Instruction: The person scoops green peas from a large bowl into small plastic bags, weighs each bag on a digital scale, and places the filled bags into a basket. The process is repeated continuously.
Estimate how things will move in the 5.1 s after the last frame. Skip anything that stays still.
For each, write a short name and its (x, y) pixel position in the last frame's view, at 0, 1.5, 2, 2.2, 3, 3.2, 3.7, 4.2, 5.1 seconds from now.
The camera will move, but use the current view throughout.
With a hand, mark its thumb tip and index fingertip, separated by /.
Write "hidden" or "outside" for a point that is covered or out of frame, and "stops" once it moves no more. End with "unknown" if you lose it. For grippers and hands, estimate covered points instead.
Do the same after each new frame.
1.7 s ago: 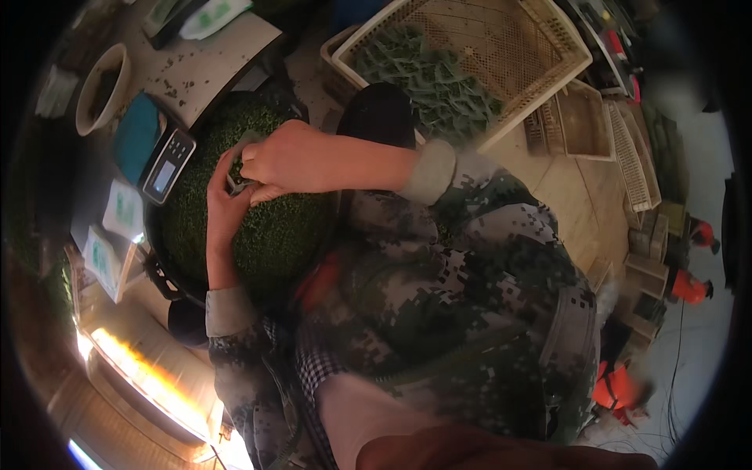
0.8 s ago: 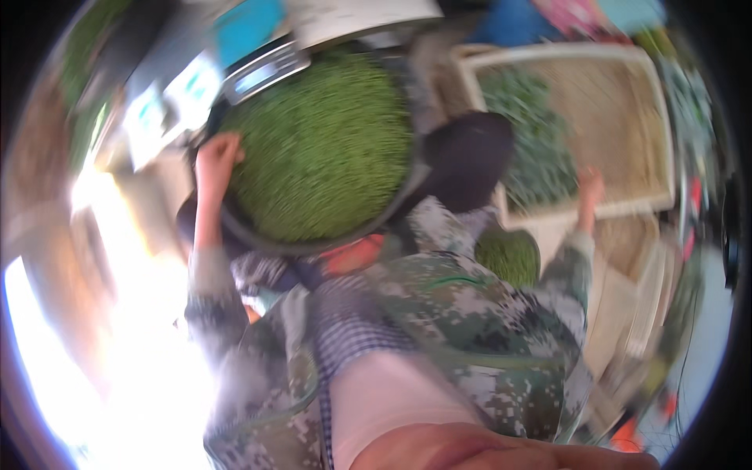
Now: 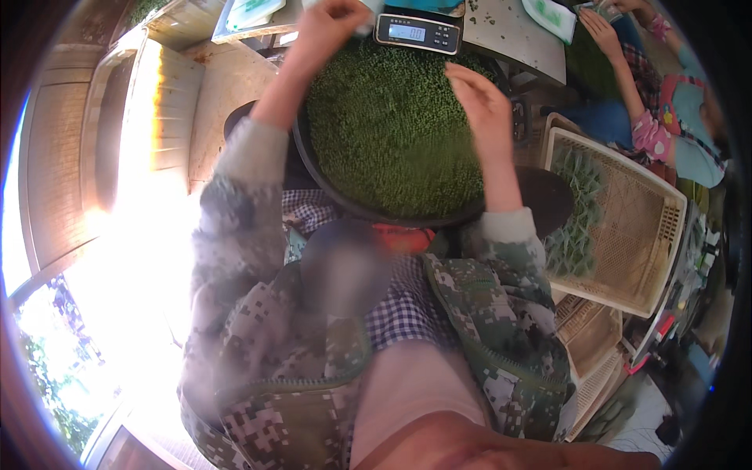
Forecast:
small clear plastic bag: (367, 16) (335, 78) (333, 77) (338, 77) (415, 91) (420, 92) (435, 96) (443, 107) (454, 103)
left hand: (366, 16)/(366, 13) (313, 74)/(316, 61) (309, 76)/(312, 62) (320, 79)/(324, 64) (412, 100)/(419, 95) (408, 103)/(415, 104) (409, 78)/(417, 74) (422, 90)/(428, 85) (439, 102)/(447, 99)
right hand: (457, 81)/(449, 73) (340, 158)/(340, 124) (347, 148)/(350, 115) (389, 116)/(403, 100) (476, 91)/(439, 77) (442, 90)/(440, 74) (474, 128)/(483, 110) (469, 125)/(478, 110) (448, 103)/(456, 81)

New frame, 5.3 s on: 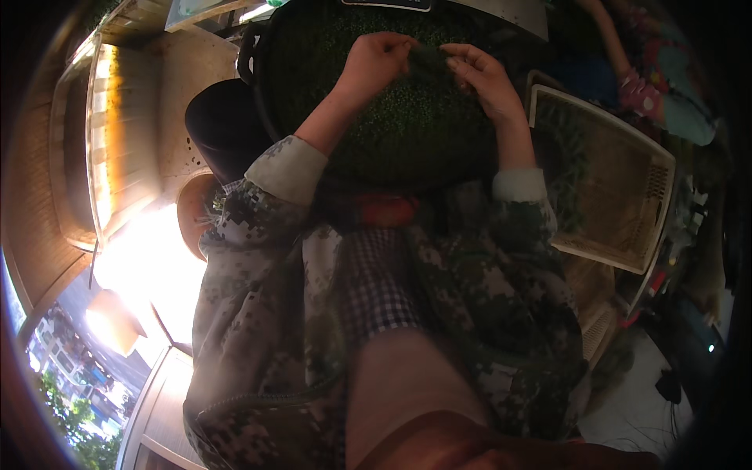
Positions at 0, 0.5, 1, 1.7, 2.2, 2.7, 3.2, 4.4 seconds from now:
small clear plastic bag: (429, 65) outside outside stops
left hand: (408, 47)/(418, 46) outside outside (362, 14)/(364, 4) (362, 21)/(367, 15) (364, 23)/(367, 18) (370, 27)/(369, 13) (398, 84)/(400, 74)
right hand: (451, 61)/(446, 46) (454, 67)/(445, 61) (432, 52)/(427, 50) outside outside outside outside outside

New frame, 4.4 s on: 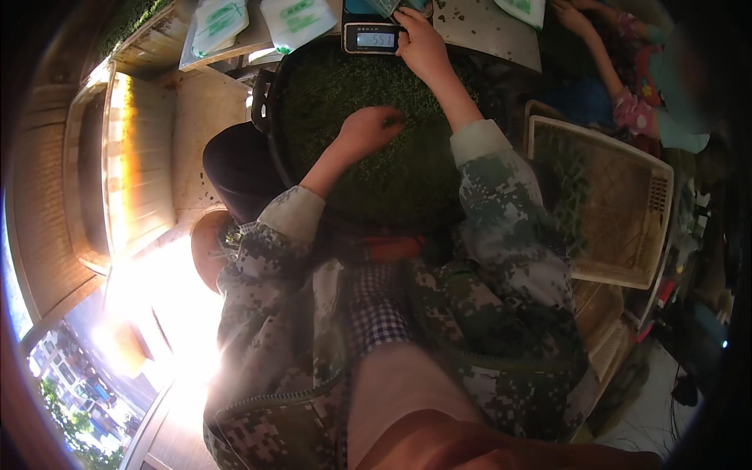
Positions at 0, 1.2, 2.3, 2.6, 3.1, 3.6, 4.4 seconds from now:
left hand: (400, 129)/(401, 119) (392, 123)/(393, 115) (389, 122)/(390, 116) (376, 60)/(391, 38) (387, 27)/(392, 7) (345, 65)/(355, 46) (365, 75)/(375, 60)
right hand: (397, 29)/(394, 13) (408, 43)/(406, 22) (396, 29)/(404, 28) (403, 24)/(414, 25) (395, 61)/(403, 60) (408, 86)/(413, 82) (419, 15)/(415, 0)

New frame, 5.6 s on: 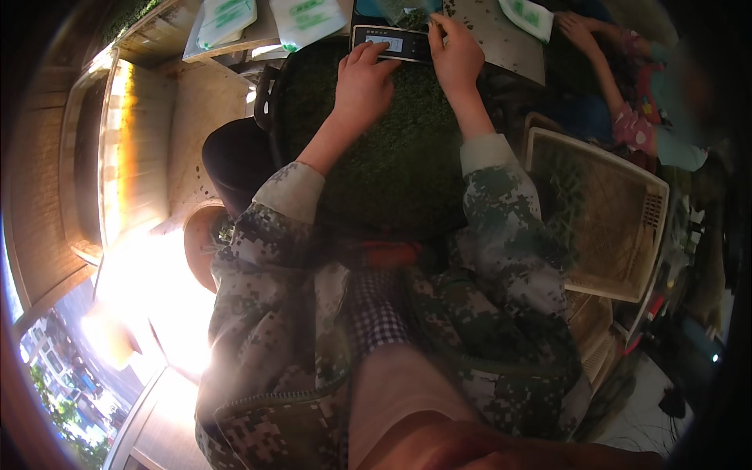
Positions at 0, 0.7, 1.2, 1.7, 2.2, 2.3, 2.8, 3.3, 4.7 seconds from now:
small clear plastic bag: (407, 12) (417, 9) (409, 14) (409, 14) (409, 14) (409, 14) (409, 14) (409, 14) (441, 103)
left hand: (384, 76)/(398, 64) (395, 27)/(405, 13) (356, 58)/(365, 41) (355, 61)/(363, 44) (368, 69)/(380, 54) (373, 61)/(383, 46) (389, 62)/(393, 47) (406, 97)/(404, 92) (439, 130)/(445, 88)
right hand: (429, 28)/(431, 20) (409, 61)/(412, 64) (427, 79)/(431, 78) (433, 60)/(435, 60) (423, 27)/(428, 21) (423, 21)/(426, 22) (434, 35)/(437, 35) (432, 86)/(435, 84) (437, 142)/(439, 115)

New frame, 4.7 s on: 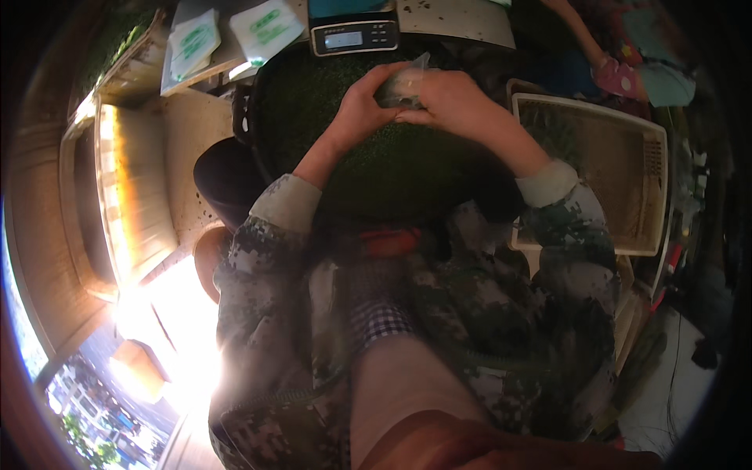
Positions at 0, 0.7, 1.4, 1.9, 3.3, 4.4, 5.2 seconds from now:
small clear plastic bag: (402, 86) (601, 163) hidden hidden hidden hidden hidden
small clear plastic bag: hidden hidden hidden (267, 28) (360, 82) (285, 100) (362, 105)
left hand: (404, 111)/(400, 70) (400, 122)/(406, 85) (264, 57)/(263, 55) (278, 51)/(276, 45) (327, 92)/(333, 80) (269, 110)/(270, 94) (356, 109)/(360, 121)
right hand: (403, 123)/(398, 96) (601, 176)/(605, 173) (528, 101)/(530, 87) (391, 110)/(391, 100) (391, 83)/(382, 86) (333, 156)/(330, 145) (434, 73)/(408, 73)

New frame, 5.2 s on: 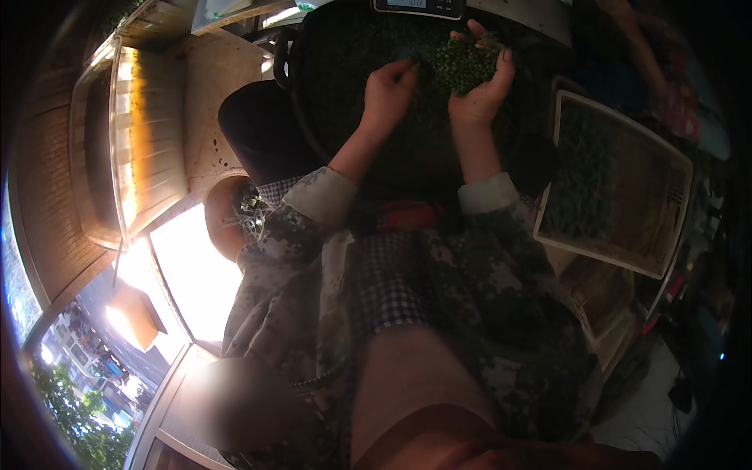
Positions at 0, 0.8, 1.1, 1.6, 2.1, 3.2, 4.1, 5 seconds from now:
small clear plastic bag: (421, 68) (429, 66) (432, 66) outside outside stops
left hand: (415, 70)/(417, 83) (408, 63)/(415, 56) (416, 70)/(420, 63) outside (398, 25)/(398, 18) (396, 43)/(398, 37) (405, 48)/(408, 41) (405, 39)/(409, 25)
right hand: (509, 56)/(483, 49) (439, 85)/(448, 57) (443, 80)/(449, 57) (447, 76)/(443, 71) (437, 77)/(435, 76) (459, 39)/(456, 37) (452, 10)/(454, 3) outside

